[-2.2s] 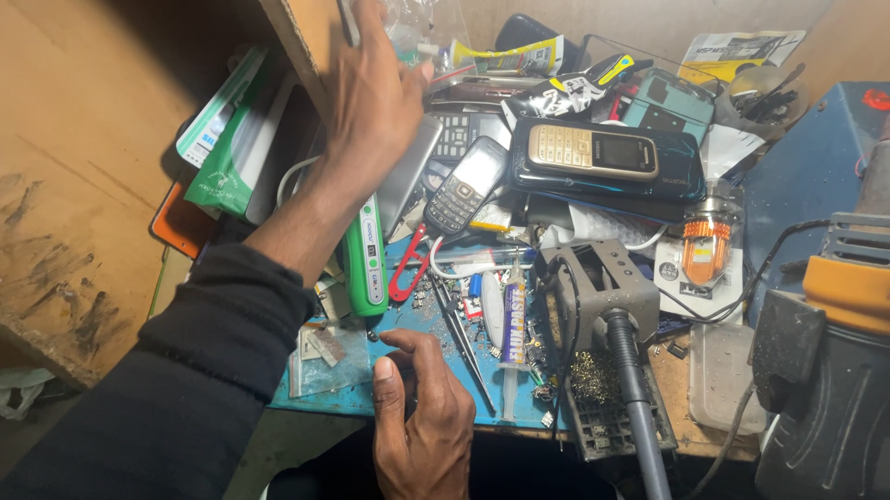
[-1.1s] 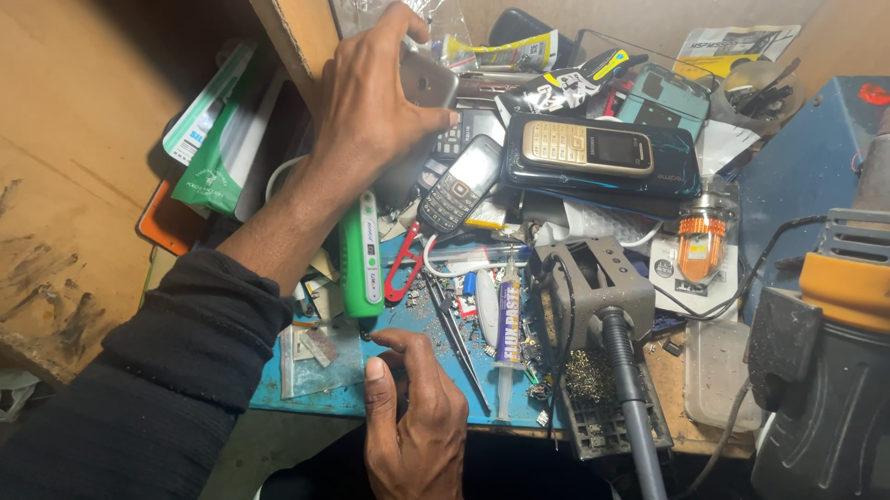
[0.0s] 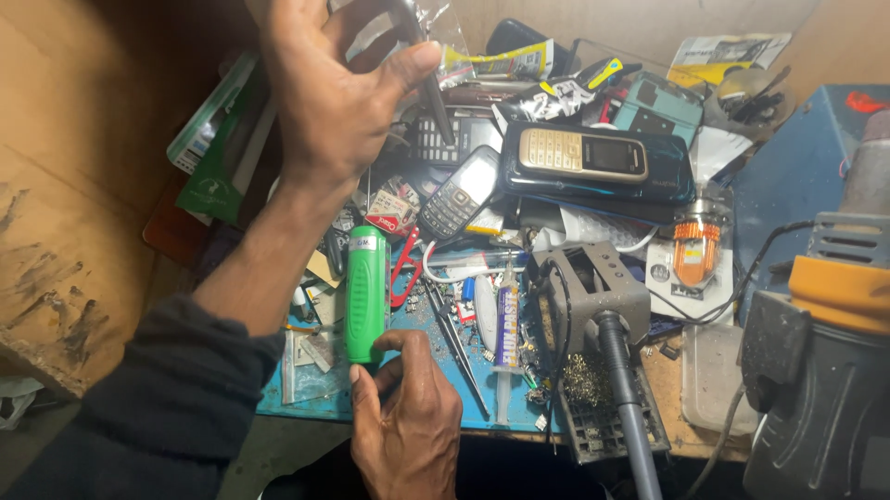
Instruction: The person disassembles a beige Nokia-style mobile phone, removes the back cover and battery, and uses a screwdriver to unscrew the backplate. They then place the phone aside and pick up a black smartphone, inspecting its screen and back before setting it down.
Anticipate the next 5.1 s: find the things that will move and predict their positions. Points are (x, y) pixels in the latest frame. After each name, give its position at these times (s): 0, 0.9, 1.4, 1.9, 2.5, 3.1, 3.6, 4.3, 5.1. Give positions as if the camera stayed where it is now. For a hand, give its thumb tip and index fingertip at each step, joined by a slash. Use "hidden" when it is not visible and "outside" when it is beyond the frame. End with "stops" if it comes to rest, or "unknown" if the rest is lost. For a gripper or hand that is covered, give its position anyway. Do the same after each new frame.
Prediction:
black smartphone with grey back: (421, 67) (303, 341) (410, 306) (413, 313) (412, 309) (338, 341) (296, 353) (268, 356) (286, 350)
green handheld glue remover tool: (366, 294) (366, 294) (366, 294) (344, 316) (348, 310) (343, 310) stops
grey-green precision screwdriver: hidden (411, 422) (414, 478) (410, 480) (414, 473) (416, 411) (420, 363) (434, 374) (381, 339)
left hand: (439, 50)/outside (206, 318)/(269, 241) (309, 347)/(295, 307) (369, 340)/(324, 309) (380, 347)/(328, 315) (288, 342)/(286, 286) (252, 342)/(286, 297) (213, 337)/(240, 292) (243, 330)/(249, 296)
right hand: (357, 370)/(378, 344) (443, 332)/(388, 342) (425, 349)/(420, 362) (427, 355)/(421, 365) (424, 349)/(421, 357) (358, 390)/(380, 374) (400, 377)/(407, 335) (403, 369)/(430, 346) (400, 395)/(376, 347)

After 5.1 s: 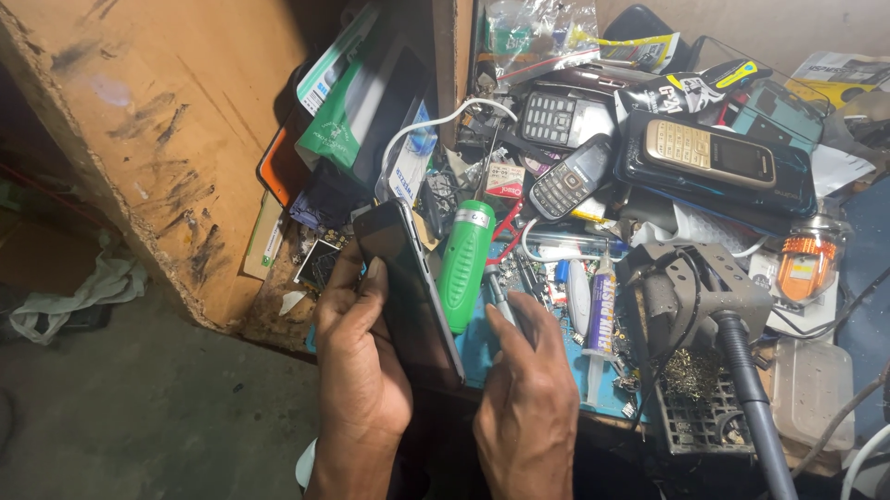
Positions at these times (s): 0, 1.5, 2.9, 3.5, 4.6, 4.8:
black smartphone with grey back: (410, 294) (548, 312) (541, 312) (553, 311) (568, 311) (543, 314)
green handheld glue remover tool: (464, 265) (459, 263) (508, 111) (492, 115) stops
left hand: (378, 266)/(381, 236) (476, 308)/(434, 267) (496, 152)/(476, 126) (484, 159)/(468, 142) (418, 303)/(399, 293) (438, 295)/(408, 259)
right hand: (510, 358)/(494, 307) (553, 337)/(549, 307) (549, 337)/(542, 304) (560, 336)/(550, 306) (569, 334)/(558, 312) (550, 337)/(543, 305)

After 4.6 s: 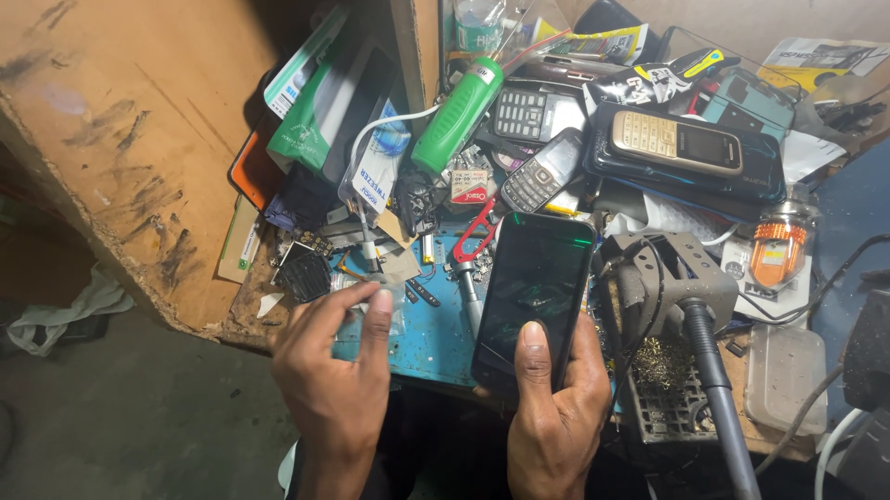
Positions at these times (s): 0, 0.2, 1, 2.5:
black smartphone with grey back: (533, 303) (508, 307) (464, 288) (442, 297)
left hand: (387, 299)/(369, 291) (402, 291)/(376, 257) (442, 268)/(452, 203) (419, 268)/(399, 232)
right hand: (532, 325)/(524, 304) (513, 329)/(510, 298) (462, 359)/(479, 273) (483, 354)/(460, 292)

